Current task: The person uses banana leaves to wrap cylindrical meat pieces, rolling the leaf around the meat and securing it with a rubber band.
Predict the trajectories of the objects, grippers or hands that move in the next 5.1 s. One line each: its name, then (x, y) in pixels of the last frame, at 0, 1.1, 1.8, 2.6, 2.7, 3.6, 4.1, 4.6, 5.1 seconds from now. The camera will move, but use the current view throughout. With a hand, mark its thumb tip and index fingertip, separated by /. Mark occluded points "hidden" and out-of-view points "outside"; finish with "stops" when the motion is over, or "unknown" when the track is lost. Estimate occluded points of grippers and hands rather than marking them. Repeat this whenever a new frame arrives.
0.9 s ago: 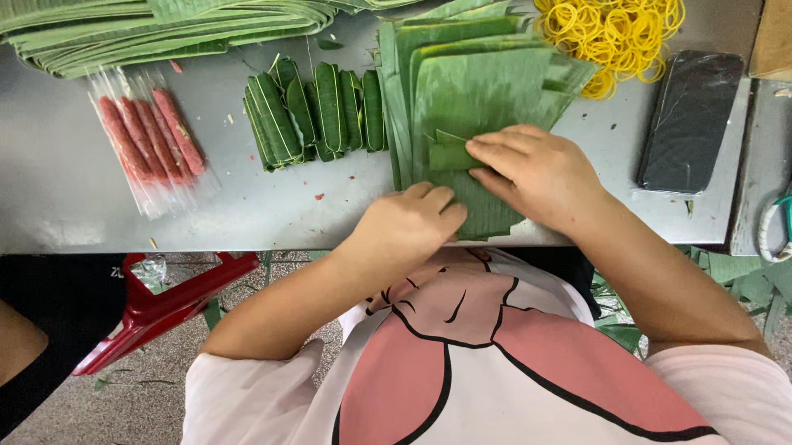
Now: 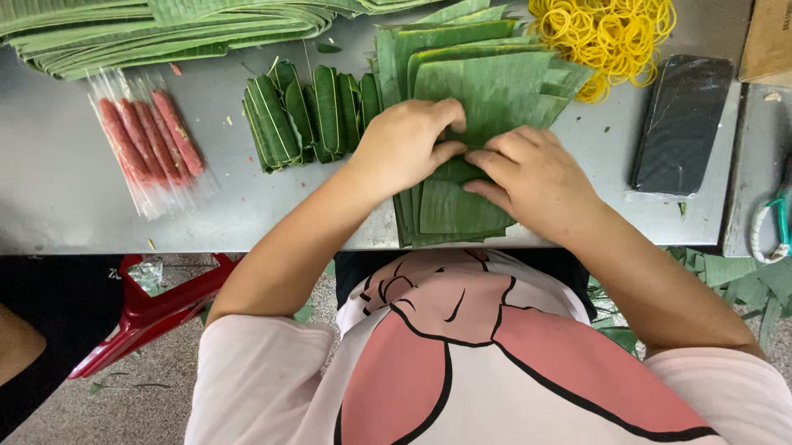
banana leaf roll: (470, 151) (462, 105) (469, 148) (491, 148) (491, 157) (514, 236) (521, 221) (488, 219) (491, 223)
left hand: (462, 147)/(453, 127) (449, 129)/(451, 70) (478, 150)/(478, 101) (496, 208)/(484, 105) (493, 205)/(490, 107) (493, 267)/(519, 179) (512, 255)/(518, 167) (483, 260)/(479, 172) (475, 274)/(488, 163)
right hand: (475, 189)/(476, 159) (474, 127)/(477, 89) (491, 150)/(498, 87) (506, 209)/(489, 129) (495, 221)/(482, 148) (540, 191)/(520, 167) (561, 165)/(527, 164) (634, 55)/(638, 46) (604, 158)/(608, 150)

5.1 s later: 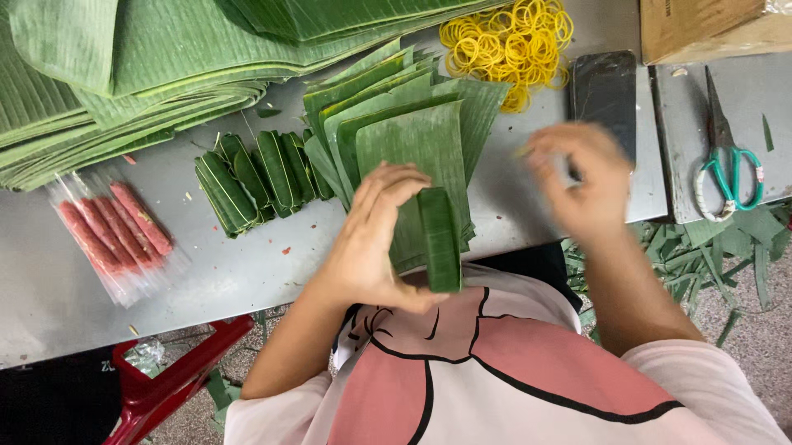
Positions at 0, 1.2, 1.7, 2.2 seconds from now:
banana leaf roll: (439, 240) (406, 234) (408, 213) (270, 184)
yellow rubber band: (523, 152) (400, 242) (422, 208) (266, 185)
left hand: (439, 289)/(421, 187) (449, 256)/(341, 185) (433, 265)/(373, 160) (301, 238)/(243, 146)
right hand: (536, 157)/(537, 149) (495, 196)/(444, 160) (433, 227)/(405, 197) (344, 169)/(325, 143)

